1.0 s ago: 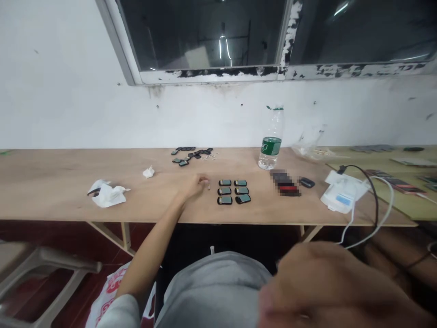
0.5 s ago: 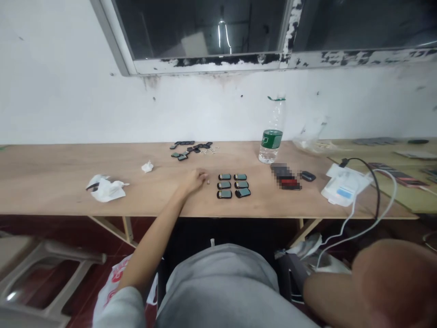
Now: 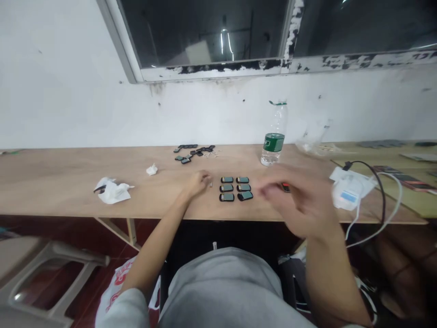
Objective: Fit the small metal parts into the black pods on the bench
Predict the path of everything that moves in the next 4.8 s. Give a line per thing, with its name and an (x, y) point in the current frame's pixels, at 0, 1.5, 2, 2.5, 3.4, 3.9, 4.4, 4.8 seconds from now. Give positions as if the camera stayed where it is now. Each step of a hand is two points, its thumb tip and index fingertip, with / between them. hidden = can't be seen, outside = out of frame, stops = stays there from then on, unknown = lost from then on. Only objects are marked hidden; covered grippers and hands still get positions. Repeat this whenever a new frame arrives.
black pod with grey-green face: (227, 197) (228, 176) (230, 178) (227, 187) (226, 196) stops
left hand: (211, 177)/(212, 179) (221, 180)/(231, 178) (217, 178)/(231, 174) (214, 172)/(218, 172) (209, 184)/(211, 180) (226, 194)/(227, 195) unknown

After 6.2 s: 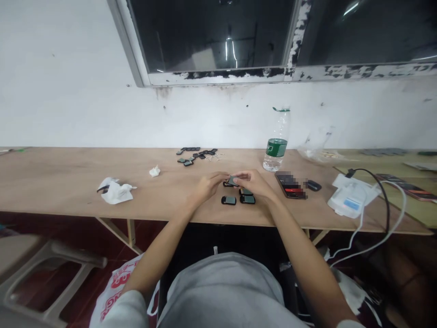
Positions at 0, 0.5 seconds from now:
left hand: (221, 181)/(231, 178) (213, 177)/(215, 180)

